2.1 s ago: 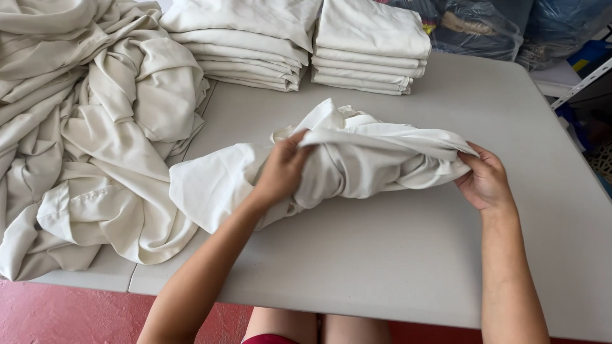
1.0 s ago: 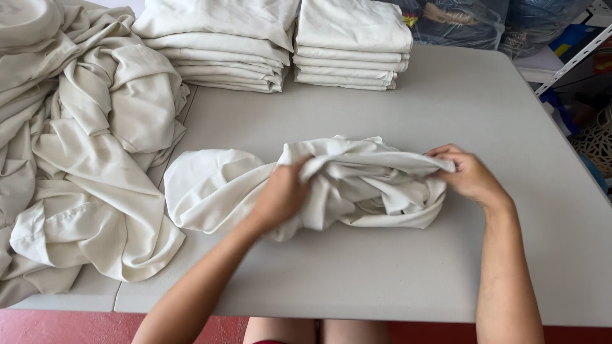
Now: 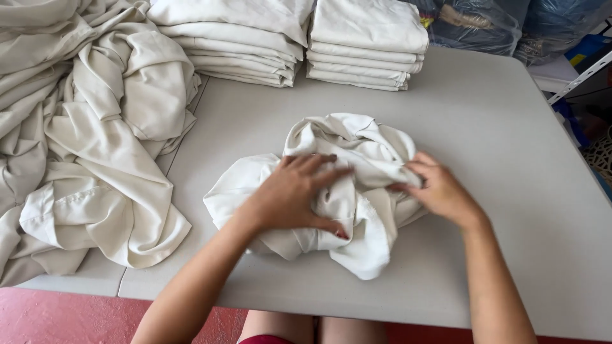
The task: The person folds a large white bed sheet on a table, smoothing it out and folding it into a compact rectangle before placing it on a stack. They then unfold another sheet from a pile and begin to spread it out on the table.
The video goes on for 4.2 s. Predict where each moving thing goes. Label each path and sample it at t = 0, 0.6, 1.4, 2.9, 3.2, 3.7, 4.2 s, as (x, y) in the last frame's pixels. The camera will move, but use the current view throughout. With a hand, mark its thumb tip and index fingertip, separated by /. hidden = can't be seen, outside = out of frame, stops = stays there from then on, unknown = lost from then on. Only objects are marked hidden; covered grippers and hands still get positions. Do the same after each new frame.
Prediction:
white cloth sheet: (335, 189) (352, 187) (367, 184) (367, 213) (374, 214) (364, 216) (364, 213)
left hand: (343, 229)/(346, 177) (271, 130)/(268, 127) (267, 129)/(274, 137) (376, 208)/(377, 200) (415, 188)/(429, 181) (448, 190)/(431, 146) (438, 189)/(437, 166)
right hand: (396, 189)/(400, 168) (472, 145)/(477, 138) (527, 150)/(522, 143) (471, 146)/(483, 125) (480, 151)/(512, 146) (477, 163)/(480, 163) (453, 166)/(460, 170)

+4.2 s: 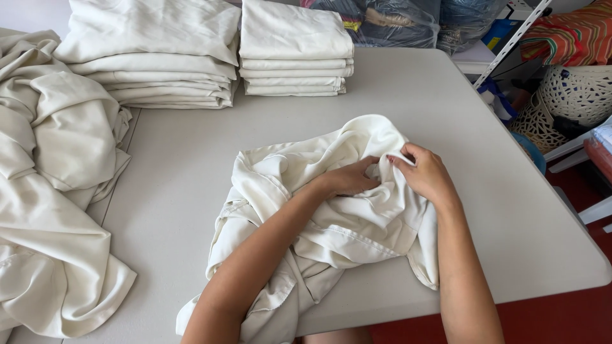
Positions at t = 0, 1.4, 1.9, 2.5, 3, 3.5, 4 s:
white cloth sheet: (320, 220) (314, 212) (342, 205) (333, 206) (338, 205) (325, 201) (356, 176)
left hand: (383, 184)/(380, 161) (397, 182)/(395, 148) (398, 169)/(398, 124) (371, 178)/(353, 126) (318, 131)/(326, 113) (293, 143)/(272, 112) (256, 183)/(274, 177)
right hand: (392, 160)/(400, 163) (390, 168)/(391, 165) (463, 121)/(434, 115) (452, 149)/(448, 136) (378, 154)/(385, 129) (345, 171)/(356, 150) (484, 139)/(488, 137)

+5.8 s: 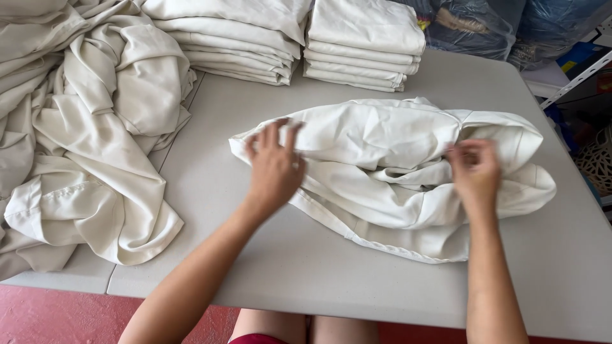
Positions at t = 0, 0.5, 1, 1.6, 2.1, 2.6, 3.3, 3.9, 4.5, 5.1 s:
white cloth sheet: (397, 177) (382, 183) (380, 181) (381, 184) (379, 185) (378, 183) (357, 180) (347, 193) (363, 198) (381, 195)
left hand: (295, 160)/(302, 130) (338, 169)/(328, 166) (288, 137)/(284, 122) (333, 209)/(327, 183) (338, 198)/(339, 208) (322, 162)/(323, 146) (220, 101)/(226, 98) (198, 104)/(204, 106) (278, 141)/(258, 163) (324, 157)/(306, 168)
right hand: (451, 153)/(469, 144) (383, 180)/(373, 162) (395, 162)/(399, 147) (383, 176)/(381, 177) (402, 178)/(391, 168) (383, 191)/(387, 164) (363, 221)/(357, 198) (393, 242)/(370, 232) (412, 163)/(411, 164) (481, 147)/(501, 137)

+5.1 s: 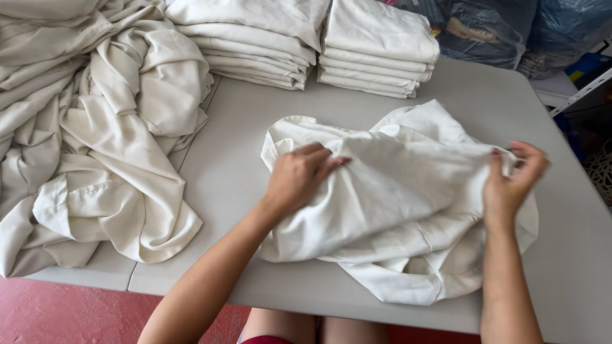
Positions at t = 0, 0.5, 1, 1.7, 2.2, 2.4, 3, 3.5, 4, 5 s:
white cloth sheet: (397, 201) (393, 199) (369, 201) (539, 237) (492, 207) (435, 185) (441, 191) (450, 200) (442, 201) (421, 207)
left hand: (343, 162)/(324, 172) (274, 118)/(270, 133) (240, 122)/(226, 138) (536, 294)/(550, 282) (374, 110)/(387, 106) (254, 93)/(260, 98) (271, 131)/(271, 116) (244, 115)/(247, 109) (222, 118)/(222, 110) (215, 110)/(212, 103)
right hand: (495, 155)/(516, 146) (428, 167)/(434, 161) (423, 179)/(442, 151) unknown

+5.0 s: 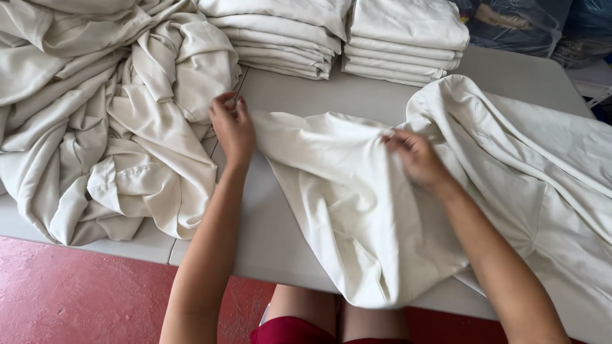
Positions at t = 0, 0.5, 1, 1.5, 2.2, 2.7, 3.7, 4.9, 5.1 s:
white cloth sheet: (449, 201) (448, 203) (448, 208) (443, 208) (428, 199) (432, 182) (448, 173) (459, 186) (446, 200)
left hand: (241, 102)/(239, 95) (363, 217)/(341, 201) (275, 141)/(290, 166) (319, 156)/(302, 132) (326, 126)/(317, 104) (334, 96)/(329, 82) (316, 77)/(313, 81) (368, 193)/(374, 207) (384, 175)/(392, 181)
right hand: (386, 143)/(381, 148) (404, 137)/(399, 144) (359, 183)/(358, 175) (362, 182)/(352, 170) (519, 126)/(534, 134) (527, 126)/(533, 129) (496, 134)/(514, 113) (524, 274)/(518, 273) (490, 312)/(474, 304)

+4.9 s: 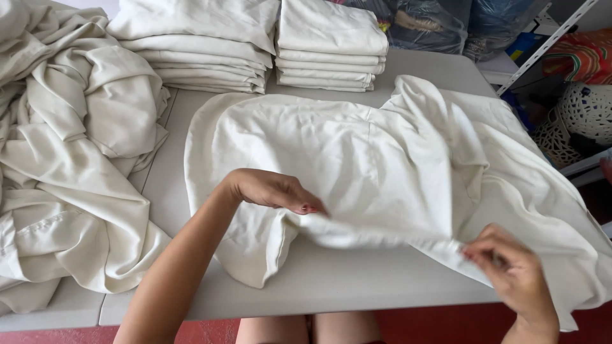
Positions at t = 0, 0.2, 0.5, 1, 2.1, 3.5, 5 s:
white cloth sheet: (397, 186) (391, 199) (392, 203) (388, 201) (368, 204) (363, 199) (385, 201)
left hand: (311, 208)/(322, 219) (325, 186)/(337, 189) (295, 154)/(267, 129) (264, 165)/(222, 125) (164, 125)/(159, 127) (241, 117)/(229, 105) (354, 153)/(351, 145)
right hand: (465, 259)/(461, 258) (444, 301)/(430, 295) (466, 238)/(486, 216) (485, 233)/(505, 220) (274, 323)/(257, 268) (390, 114)/(388, 111) (513, 131)/(519, 133)

